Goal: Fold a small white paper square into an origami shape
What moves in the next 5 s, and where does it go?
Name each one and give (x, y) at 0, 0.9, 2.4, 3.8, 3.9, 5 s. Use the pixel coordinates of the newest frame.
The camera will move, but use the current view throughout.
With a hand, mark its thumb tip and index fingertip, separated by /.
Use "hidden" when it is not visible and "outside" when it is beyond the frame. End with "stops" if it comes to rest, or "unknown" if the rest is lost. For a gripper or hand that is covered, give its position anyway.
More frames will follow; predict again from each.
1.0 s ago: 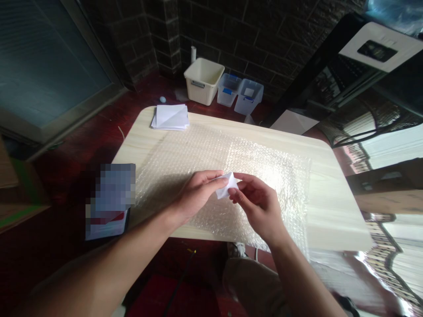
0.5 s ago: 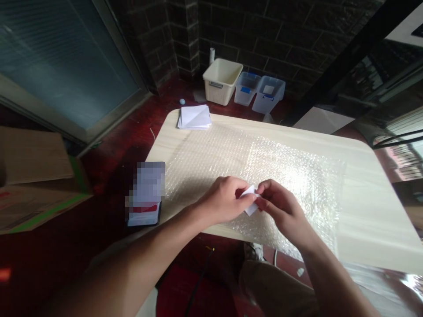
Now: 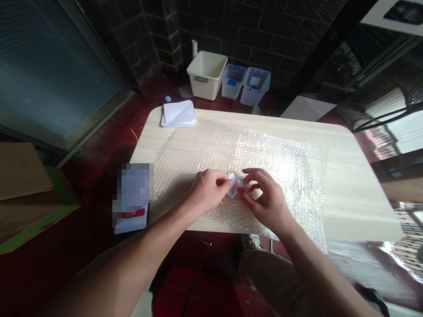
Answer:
left hand: (234, 182)/(231, 193) (233, 179)/(230, 185) (235, 176)/(235, 181) (230, 176)/(226, 185) (230, 178)/(225, 186) (231, 180)/(227, 189)
right hand: (241, 190)/(243, 187) (234, 186)/(230, 184) stops

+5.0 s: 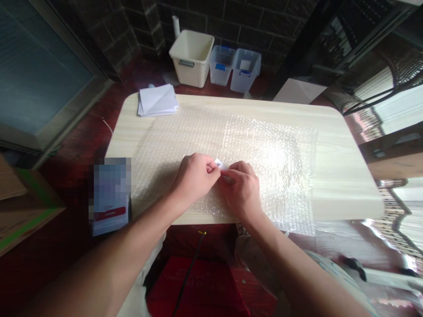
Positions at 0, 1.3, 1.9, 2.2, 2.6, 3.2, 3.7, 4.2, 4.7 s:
small folded white paper: (219, 166) (220, 169) (220, 171) (224, 165) (240, 180) (304, 171) (276, 203) (272, 193) (240, 165)
left hand: (218, 170)/(214, 179) (216, 178)/(214, 189) (217, 177)/(214, 188) (219, 159)/(218, 167) (235, 159)/(231, 170) (298, 165)/(278, 156) (301, 191)/(289, 194) (286, 191)/(274, 200) (248, 159)/(248, 173)
right hand: (221, 174)/(216, 175) (228, 176)/(222, 165) (229, 176)/(222, 158) (226, 172)/(226, 168) (238, 172)/(234, 186) (325, 177)/(290, 184) (347, 210)/(312, 179) (294, 162)/(277, 188) (246, 151)/(243, 171)

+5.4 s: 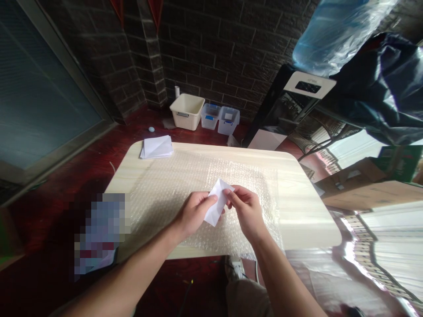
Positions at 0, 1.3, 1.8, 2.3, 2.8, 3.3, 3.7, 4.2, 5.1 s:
small folded white paper: (218, 202) (216, 214) (210, 204) (216, 204) (213, 212) (209, 212) (210, 202) (215, 208) (216, 208)
left hand: (220, 194)/(225, 206) (220, 198)/(215, 211) (212, 190)/(213, 201) (215, 196)/(217, 204) (214, 194)/(218, 195) (217, 197)/(215, 202) (211, 197)/(212, 201) (216, 204)/(215, 209) (207, 199)/(215, 197)
right hand: (225, 190)/(225, 200) (218, 195)/(216, 198) (212, 202)/(212, 185) (223, 190)/(221, 192) (226, 196)/(221, 199) (213, 196)/(214, 206) (219, 191)/(220, 183) (216, 195)/(219, 199) (216, 195)/(210, 197)

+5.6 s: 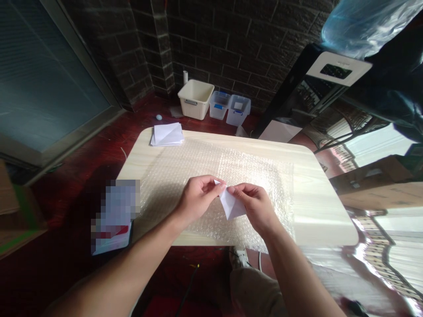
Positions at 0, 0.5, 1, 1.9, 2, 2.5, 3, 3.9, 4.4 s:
small folded white paper: (231, 202) (229, 197) (222, 194) (221, 202) (224, 200) (223, 197) (221, 201) (227, 195) (217, 197)
left hand: (227, 185)/(225, 186) (224, 185)/(229, 184) (220, 191)/(220, 199) (227, 188)/(229, 192) (229, 192)/(229, 192) (226, 189)/(226, 189) (230, 192)/(230, 198) (230, 190)/(224, 200) (226, 186)/(223, 190)
right hand: (229, 189)/(229, 194) (230, 187)/(229, 188) (221, 197)/(223, 180) (232, 191)/(231, 191) (229, 192)/(230, 185) (237, 184)/(232, 178) (231, 186)/(228, 197) (236, 183)/(234, 192) (229, 193)/(224, 190)

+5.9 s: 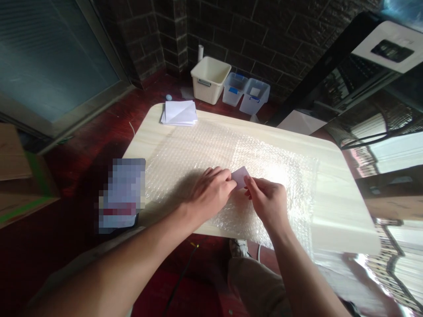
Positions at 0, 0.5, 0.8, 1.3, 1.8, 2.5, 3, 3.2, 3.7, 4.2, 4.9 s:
small folded white paper: (240, 178) (235, 180) (230, 184) (227, 180) (224, 178) (224, 179) (224, 176) (226, 176) (225, 178) (223, 178) (236, 181)
left hand: (230, 186)/(231, 193) (229, 181)/(231, 189) (233, 177)/(231, 187) (227, 176)/(227, 185) (224, 180)/(227, 181) (222, 178)/(225, 172) (223, 177)/(228, 173) (222, 179)/(227, 173) (223, 178)/(225, 170) (223, 180)/(224, 171) (230, 171)/(226, 165)
right hand: (245, 176)/(242, 187) (241, 182)/(235, 178) (234, 186)/(229, 184) (229, 186)/(225, 182) (229, 184)/(223, 182) (227, 185)/(224, 179) (228, 184)/(224, 183) (226, 185)/(223, 184) (224, 187)/(223, 178) (225, 187)/(222, 183) (238, 175)/(233, 188)

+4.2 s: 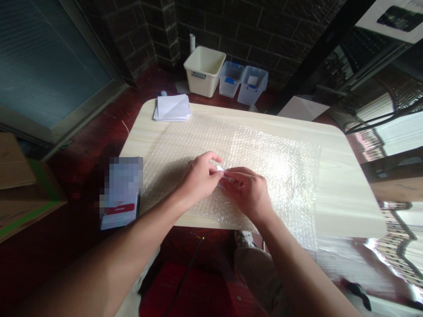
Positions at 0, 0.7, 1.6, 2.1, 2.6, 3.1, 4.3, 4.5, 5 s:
small folded white paper: (221, 172) (234, 173) (237, 171) (237, 173) (238, 172) (238, 166) (233, 168) (233, 168) (238, 170)
left hand: (222, 173)/(223, 164) (227, 163)/(224, 158) (234, 165)/(231, 174) (235, 166)/(230, 175) (236, 167)/(235, 174) (238, 160)/(235, 166) (232, 161)/(231, 168) (232, 161)/(231, 169) (236, 165)/(234, 172)
right hand: (224, 180)/(221, 176) (236, 167)/(232, 180) (249, 161)/(249, 176) (247, 164)/(245, 173) (248, 163)/(248, 178) (247, 164)/(245, 178) (245, 164)/(243, 181) (245, 164)/(243, 180) (242, 164)/(240, 169)

